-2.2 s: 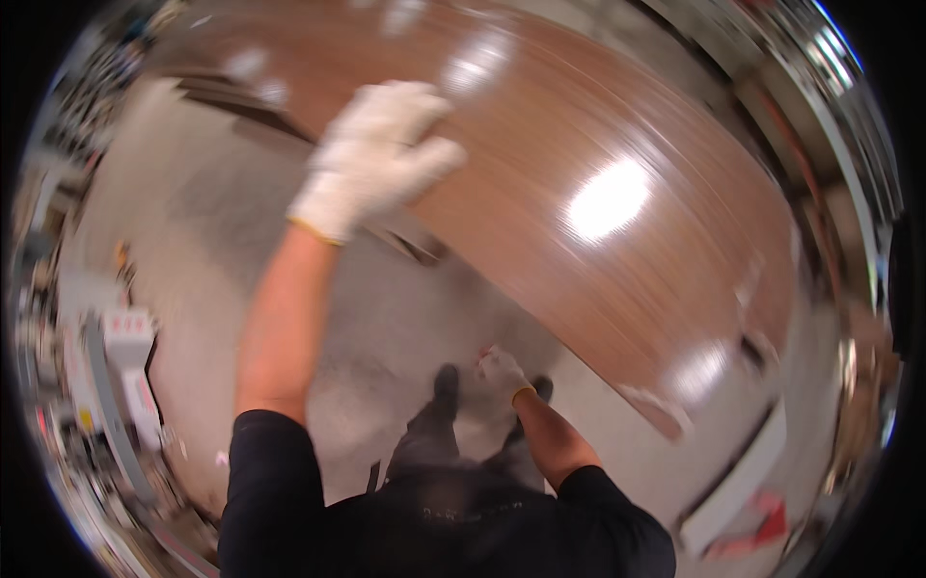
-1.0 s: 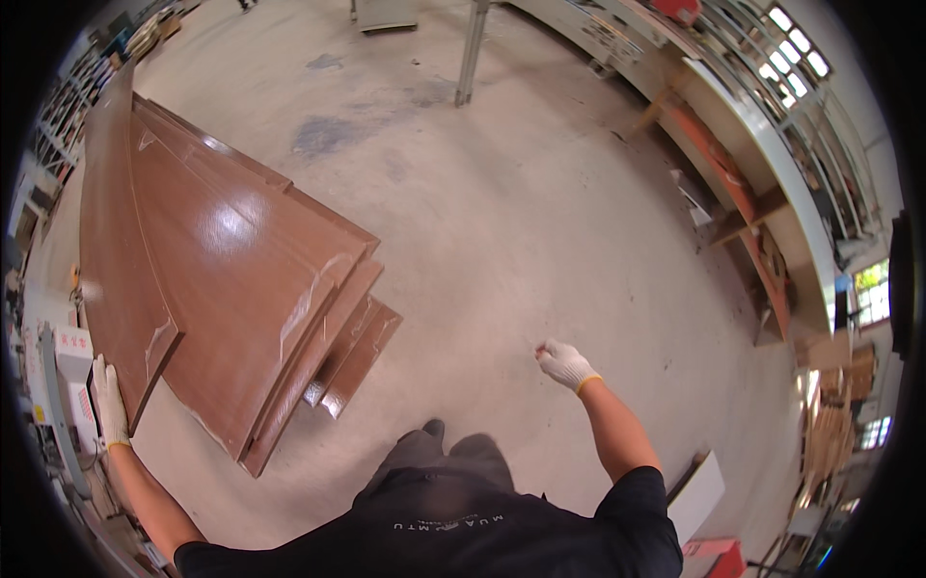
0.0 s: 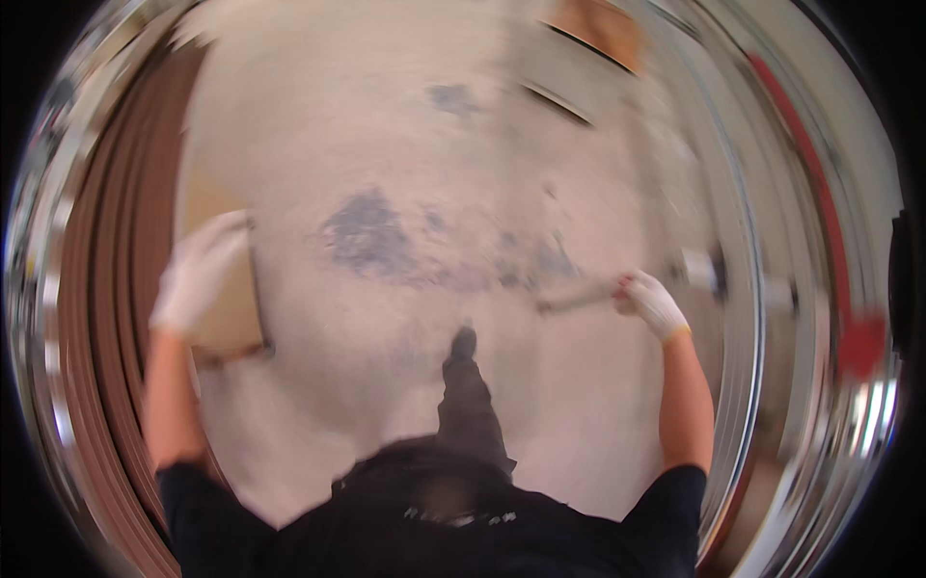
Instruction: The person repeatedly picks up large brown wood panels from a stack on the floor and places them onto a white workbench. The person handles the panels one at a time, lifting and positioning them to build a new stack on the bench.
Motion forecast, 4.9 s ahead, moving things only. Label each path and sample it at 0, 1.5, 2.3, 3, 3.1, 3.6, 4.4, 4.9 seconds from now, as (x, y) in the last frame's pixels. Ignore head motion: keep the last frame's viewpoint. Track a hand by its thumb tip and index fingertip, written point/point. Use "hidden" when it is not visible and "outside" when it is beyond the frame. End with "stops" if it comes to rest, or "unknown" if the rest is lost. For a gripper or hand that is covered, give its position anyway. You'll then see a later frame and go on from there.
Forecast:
cart with orange wooden top: (590, 36) (573, 28) (527, 106) (500, 293) (497, 326) (492, 485) outside outside
left hand: (229, 251)/(236, 228) (523, 43)/(507, 55) (422, 145)/(407, 171) (352, 330)/(347, 339) (342, 361)/(342, 370) (387, 510)/(384, 512) outside outside
right hand: (624, 282)/(616, 285) (581, 94)/(575, 98) (552, 254)/(539, 252) (535, 409)/(531, 407) (546, 412)/(544, 415) (570, 499)/(570, 503) outside/(580, 575) outside

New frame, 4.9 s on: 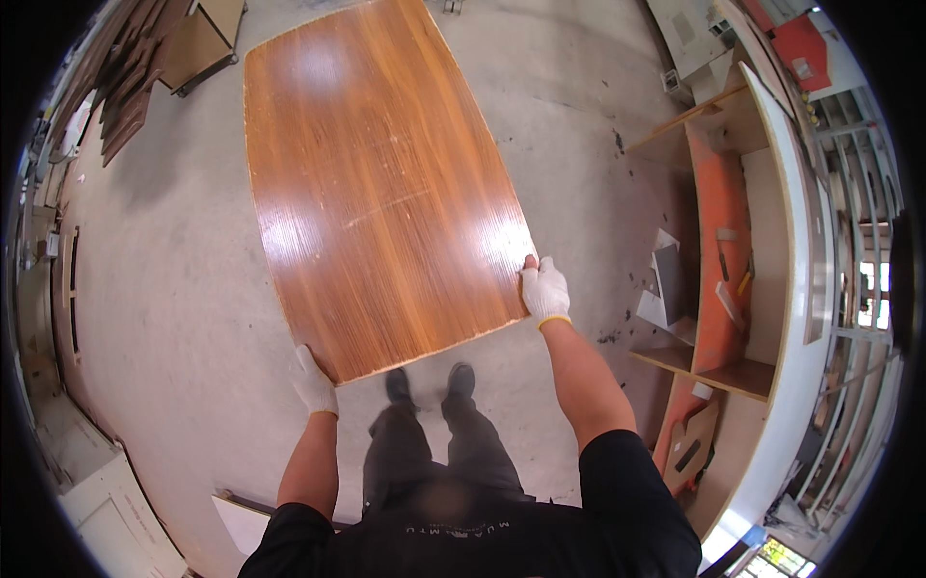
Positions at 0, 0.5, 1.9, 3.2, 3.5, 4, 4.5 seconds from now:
cart with orange wooden top: (379, 188) (389, 235) (343, 326) (347, 320) stops
narrow brown labeled panel: hidden hidden (836, 200) (787, 242) (792, 270) (798, 350) (791, 374)
narrow brown panel: hidden hidden (822, 273) (776, 234) (785, 253) (769, 352) (746, 413)
left hand: (298, 345)/(316, 359) (343, 403)/(349, 390) (482, 415)/(454, 420) (783, 239)/(784, 234) (789, 229)/(786, 219) (728, 355)/(729, 340) (703, 371)/(689, 347)
right hand: (529, 258)/(538, 271) (560, 297)/(560, 305) (767, 199)/(766, 192) (814, 287)/(813, 290) (808, 305)/(803, 318) (759, 387)/(768, 385) (720, 419)/(709, 400)

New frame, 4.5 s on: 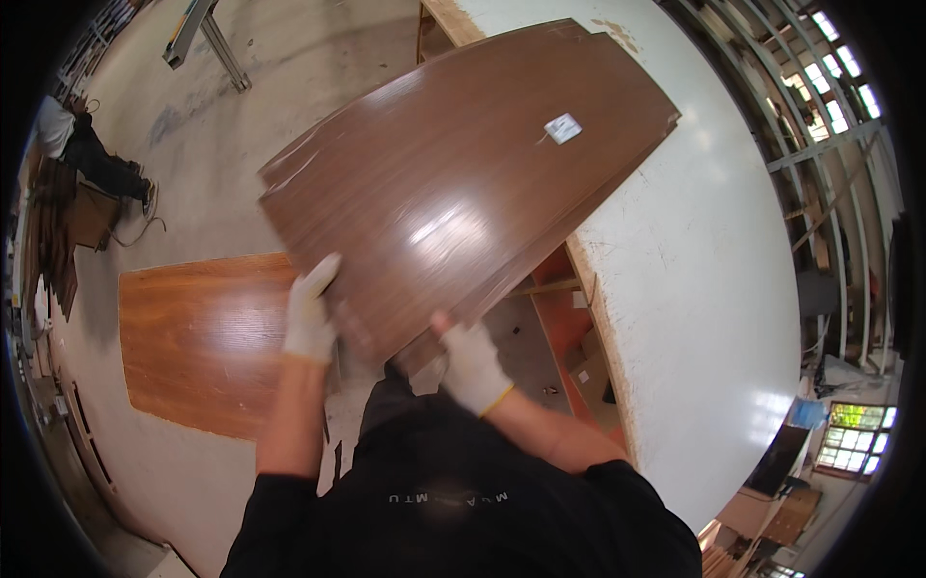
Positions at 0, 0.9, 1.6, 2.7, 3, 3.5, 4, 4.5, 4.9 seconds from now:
narrow brown labeled panel: (470, 188) (345, 313) (188, 371) (170, 344) (177, 335) (172, 332) (155, 325) (146, 332) (146, 332)
narrow brown panel: (499, 286) (428, 404) (273, 436) (232, 393) (238, 362) (221, 342) (195, 320) (172, 334) (172, 334)
left hand: (331, 262)/(336, 247) (274, 417)/(274, 401) (201, 491)/(205, 486) (178, 447)/(185, 442) (174, 446)/(184, 441) (187, 459)/(194, 452) (175, 443)/(177, 451) (332, 260)/(313, 245) (463, 114)/(454, 88)
right hand: (447, 310)/(447, 292) (540, 266)/(521, 249) (224, 284)/(226, 272) (190, 279)/(201, 281) (264, 314)/(272, 315) (295, 360)/(303, 350) (312, 369)/(310, 359) (607, 156)/(617, 143) (612, 135)/(625, 118)

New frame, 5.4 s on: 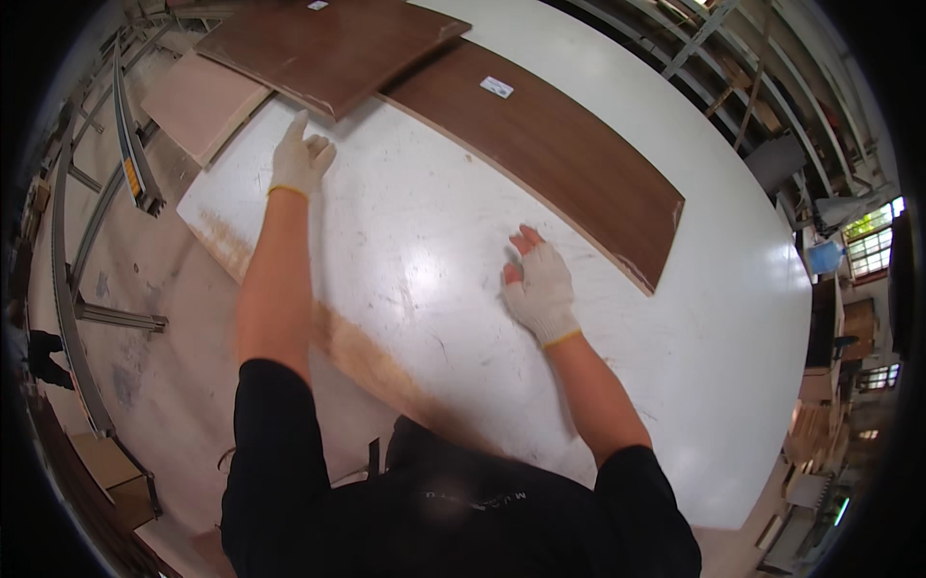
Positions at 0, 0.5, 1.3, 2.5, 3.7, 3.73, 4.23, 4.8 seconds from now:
wide brown labeled panel: (330, 40) (394, 134) (399, 411) outside (364, 563) (364, 564) (365, 576) (355, 559)
left hand: (306, 119)/(311, 127) (307, 247)/(319, 232) (394, 535)/(394, 515) outside outside outside outside outside
right hand: (510, 268)/(515, 241) (546, 190)/(554, 164) (496, 254)/(500, 254) (408, 542)/(410, 532) (494, 575)/(494, 565) (496, 572)/(494, 562) (509, 488)/(503, 474) (339, 478)/(341, 474)

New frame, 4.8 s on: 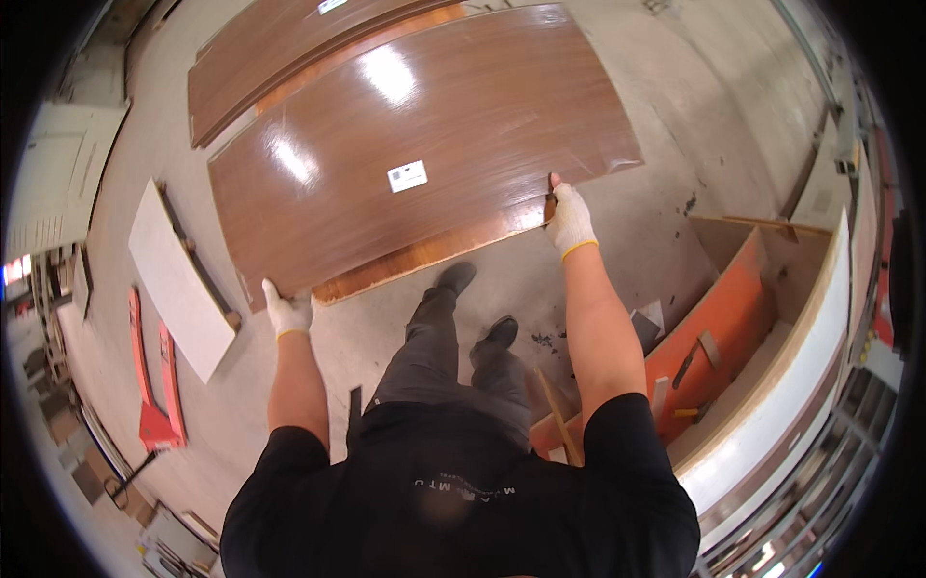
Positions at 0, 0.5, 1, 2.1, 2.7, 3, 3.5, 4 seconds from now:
narrow brown labeled panel: (297, 36) (297, 36) (297, 36) (314, 13) (331, 10) (333, 7) outside outside
left hand: (262, 280)/(274, 269) (276, 293)/(287, 284) (211, 261)/(205, 276) (171, 129)/(177, 156) (218, 98)/(202, 104) (225, 88)/(209, 101) (374, 186)/(382, 167) (461, 260)/(478, 245)
right hand: (554, 179)/(548, 179) (564, 191)/(556, 188) (606, 181)/(608, 179) outside outside outside (707, 379)/(740, 376) (676, 514)/(683, 516)

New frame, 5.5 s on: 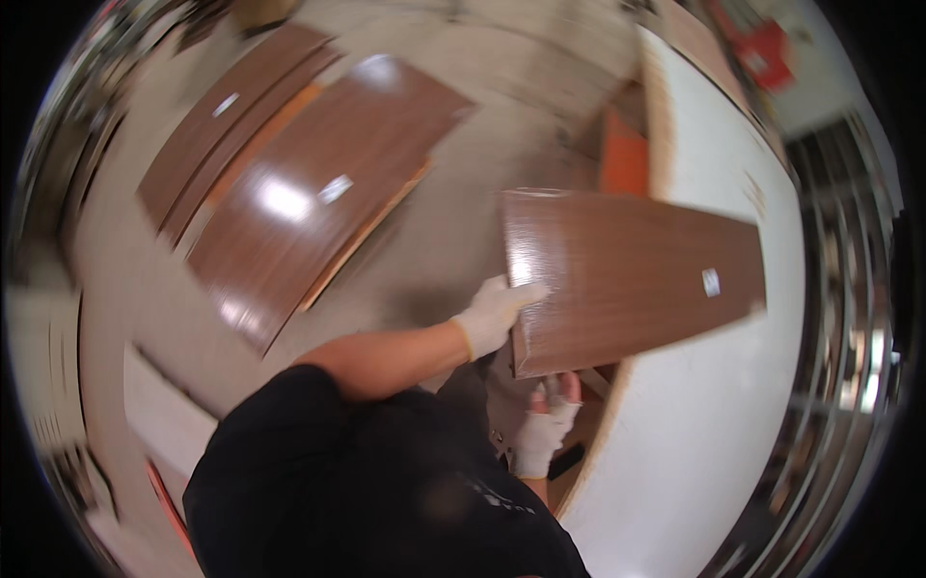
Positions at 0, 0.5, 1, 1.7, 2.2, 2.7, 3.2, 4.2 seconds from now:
narrow brown labeled panel: (637, 275) (435, 285) (295, 174) (279, 161) (275, 164) (267, 139) stops
left hand: (538, 291)/(543, 287) (248, 306)/(261, 314) (163, 293)/(185, 305) (178, 252)/(192, 272) (179, 259)/(191, 281) (227, 239)/(213, 238) (316, 246)/(298, 235) (479, 228)/(474, 227)
right hand: (539, 391)/(567, 366) (567, 333)/(561, 308) (363, 156)/(364, 152) (327, 143)/(335, 141) (317, 146)/(323, 150) (373, 190)/(391, 199) (561, 223)/(567, 224) (538, 232)/(527, 224)

